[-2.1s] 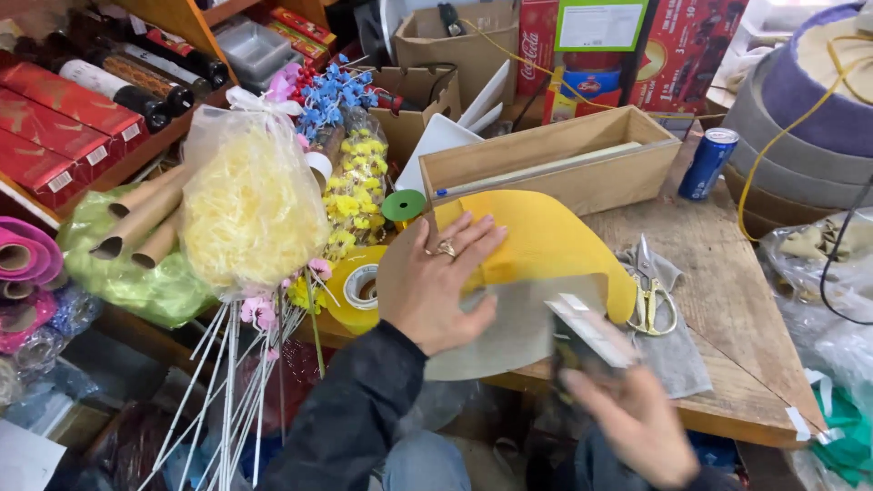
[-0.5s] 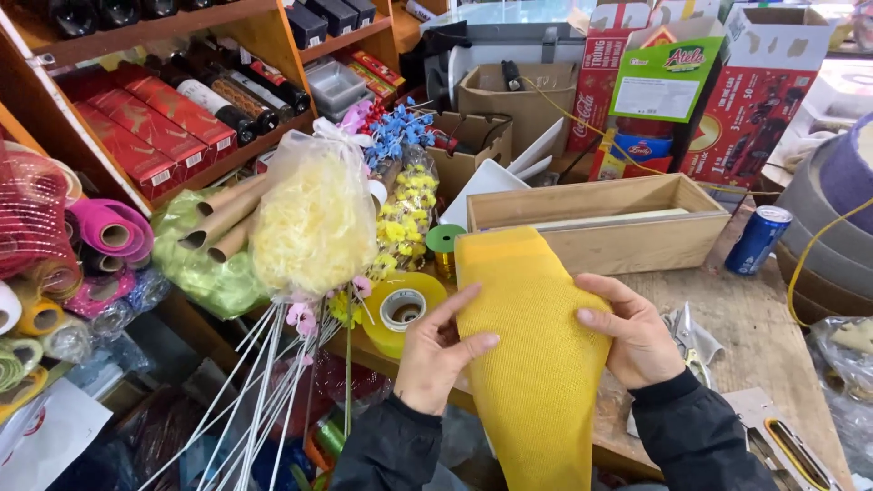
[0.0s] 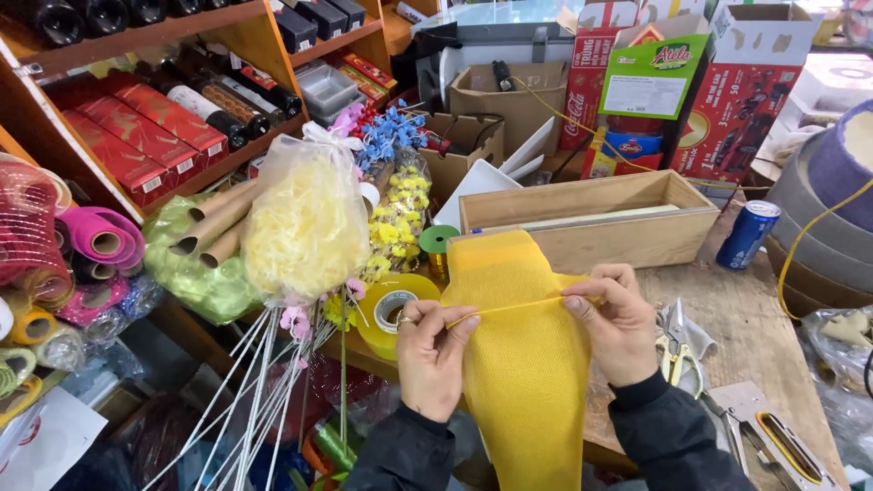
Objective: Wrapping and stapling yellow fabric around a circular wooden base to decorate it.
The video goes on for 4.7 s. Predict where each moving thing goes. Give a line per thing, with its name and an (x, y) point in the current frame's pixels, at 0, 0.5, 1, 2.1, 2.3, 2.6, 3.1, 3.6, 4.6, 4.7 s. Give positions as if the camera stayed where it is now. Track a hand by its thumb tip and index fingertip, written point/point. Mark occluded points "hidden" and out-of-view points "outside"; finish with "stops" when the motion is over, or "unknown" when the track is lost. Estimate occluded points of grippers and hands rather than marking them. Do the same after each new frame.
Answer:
yellow mesh fabric strip: (522, 348) (528, 346) (525, 349) (509, 352) (497, 358) (505, 350) (511, 361) (510, 360) (499, 338) (498, 340)
round wooden base: (505, 334) (505, 334) (504, 342) (508, 343) (504, 348) (546, 338) (561, 346) stops
left hand: (475, 321)/(475, 311) (460, 295)/(462, 292) (453, 292)/(455, 302) (448, 290)/(433, 287) (450, 284)/(450, 288) (533, 325)/(454, 275) (539, 328)/(467, 265) (530, 330)/(466, 262) (533, 328)/(479, 256) (535, 329)/(477, 256)
right hand: (566, 301)/(568, 293) (557, 267)/(565, 255) (561, 269)/(567, 262) (558, 280)/(558, 274) (557, 293)/(555, 287) (550, 321)/(554, 305) (558, 327)/(570, 311) (552, 330)/(567, 313) (757, 456)/(820, 462) (736, 459)/(796, 444)

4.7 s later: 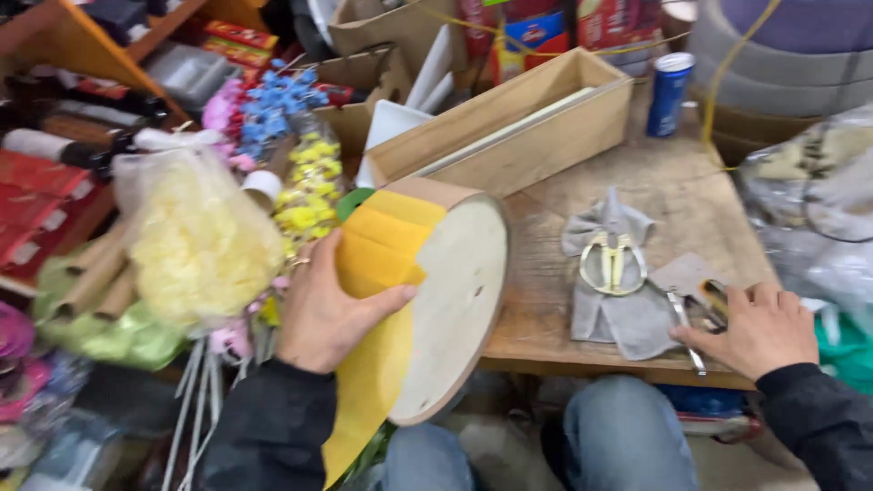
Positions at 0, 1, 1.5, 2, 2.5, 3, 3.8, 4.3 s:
yellow mesh fabric strip: (378, 314) (380, 327) (379, 334) (374, 337) (374, 339) (410, 341) (477, 298) (414, 222)
round wooden base: (439, 300) (450, 293) (453, 290) (448, 287) (441, 298) (412, 332) (418, 361) (410, 326)
metal staple gun: (703, 297) (471, 317) (460, 308) (456, 303) (456, 303) (549, 302) (745, 239) (549, 321)
left hand: (407, 291)/(336, 230) (418, 301)/(337, 241) (418, 304)/(338, 239) (416, 306)/(337, 239) (412, 303)/(325, 243) (340, 288)/(342, 266) (360, 291)/(359, 286) (388, 271)/(376, 245)
right hand: (671, 331)/(727, 298) (498, 346)/(479, 312) (483, 330)/(464, 298) (466, 326)/(457, 299) (457, 328)/(457, 302) (537, 342)/(553, 280) (778, 226)/(755, 233) (528, 355)/(549, 322)

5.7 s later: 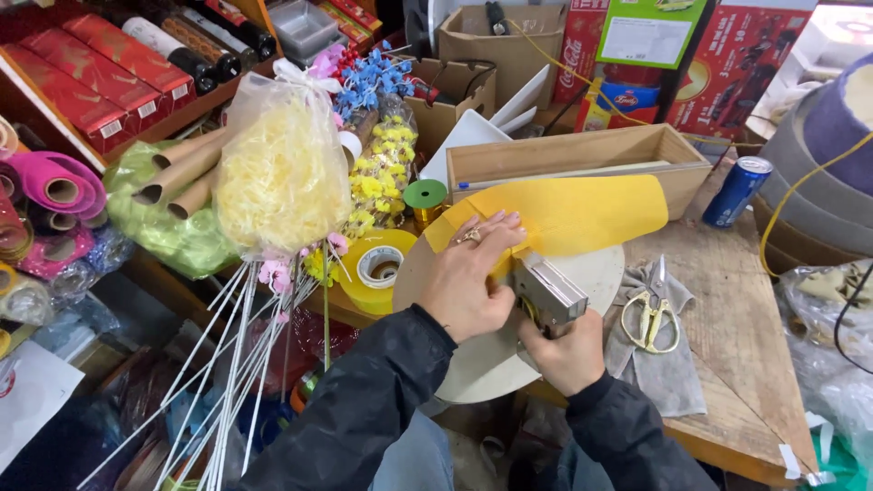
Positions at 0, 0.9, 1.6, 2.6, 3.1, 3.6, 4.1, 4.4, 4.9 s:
yellow mesh fabric strip: (559, 215) (476, 296) (470, 280) (466, 282) (467, 275) (471, 279) (483, 292) (484, 293) (490, 300)
round wooden base: (502, 307) (476, 282) stops
metal staple gun: (548, 293) (710, 352) (722, 369) stops
left hand: (496, 289)/(526, 238) (430, 213)/(449, 204) (413, 243)/(409, 233) (420, 254)/(421, 234) (413, 224)/(420, 224) (411, 223)/(406, 231) (417, 273)/(418, 282) (426, 291)/(420, 307) (430, 297)/(431, 306)
right hand: (513, 296)/(521, 305) (670, 333)/(697, 332) (519, 264)/(529, 241) (516, 250)/(523, 220) (522, 209)/(515, 211) (529, 214)/(543, 208) (549, 256)/(548, 262) (554, 263)/(550, 271) (570, 282)/(566, 283)

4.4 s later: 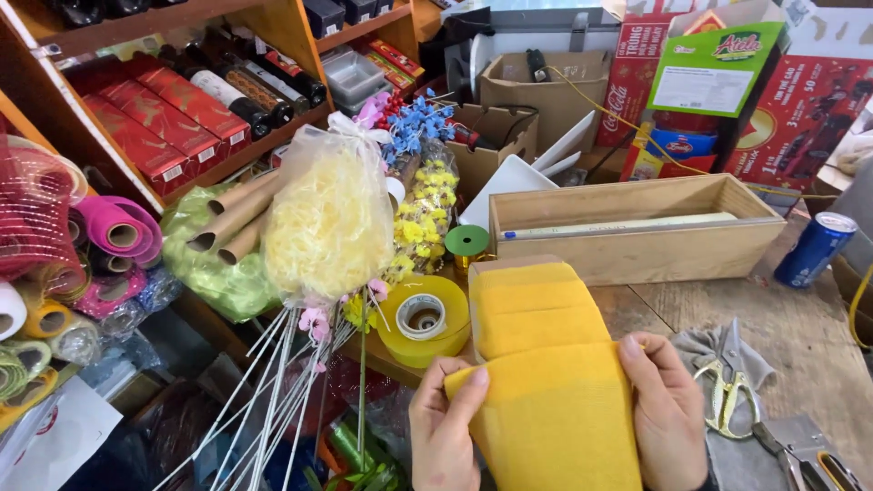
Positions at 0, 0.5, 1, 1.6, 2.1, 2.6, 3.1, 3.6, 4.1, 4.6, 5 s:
yellow mesh fabric strip: (548, 375) (554, 383) (550, 379) (564, 374) (558, 376) (556, 378) (558, 374) (544, 349) (552, 373) (556, 366) (554, 364)
left hand: (484, 370)/(476, 387) (488, 377)/(487, 385) (474, 372)/(471, 368) (480, 363)/(478, 364) (477, 359)/(473, 360) (476, 358)/(468, 346) (474, 358)/(470, 347) (473, 354)/(464, 344) (479, 359)/(469, 342) (501, 367)/(483, 376) (495, 366)/(482, 379)
right hand: (628, 344)/(623, 353) (647, 366)/(642, 367) (651, 390)/(666, 356) (640, 367)/(626, 329) (617, 357)/(646, 344) (621, 366)/(629, 311) (613, 348)/(618, 328) (606, 343)/(621, 344) (618, 337)/(616, 342) (627, 344)/(630, 338) (622, 335)/(623, 337)

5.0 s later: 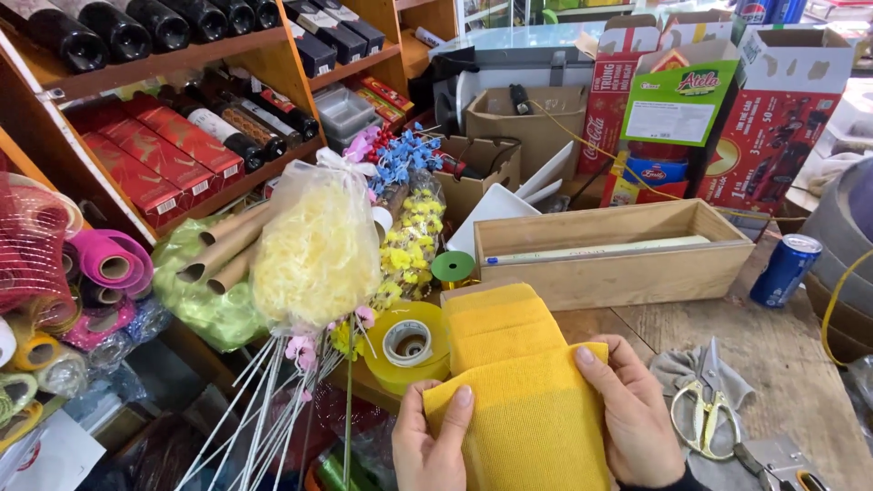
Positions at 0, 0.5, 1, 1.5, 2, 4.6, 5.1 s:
yellow mesh fabric strip: (521, 385) (517, 392) (516, 398) (519, 403) (513, 399) hidden hidden
left hand: (464, 388)/(452, 402) (458, 409)/(447, 411) (460, 424)/(451, 429) (460, 431)/(450, 440) (448, 421)/(445, 429) unknown
right hand: (584, 355)/(585, 357) (592, 377)/(582, 378) (604, 403)/(600, 408) (614, 418)/(605, 416) (594, 413)/(590, 409) outside outside

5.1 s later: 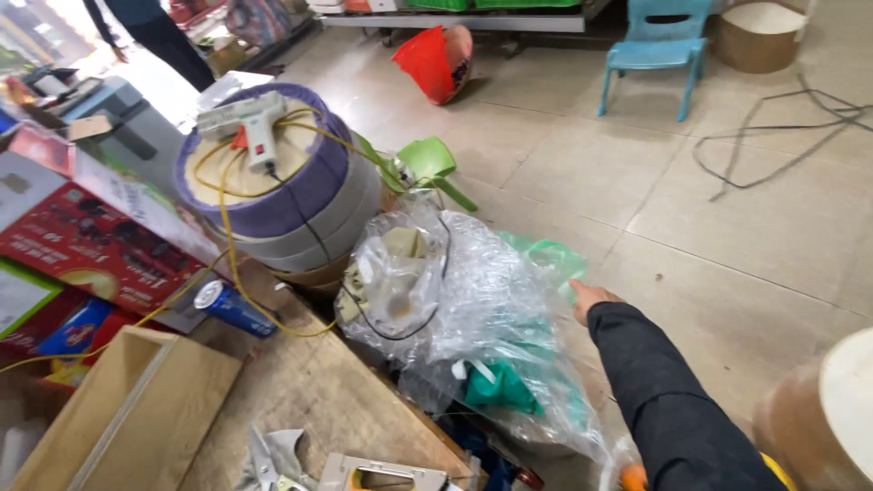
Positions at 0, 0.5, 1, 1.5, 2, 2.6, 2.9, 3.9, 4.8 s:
metal staple gun: (389, 476) (389, 476) (327, 468) (401, 416) outside outside outside (332, 457) hidden
right hand: (575, 306)/(569, 281) (496, 291)/(498, 271) outside outside/(404, 432) outside outside outside outside/(309, 474) outside

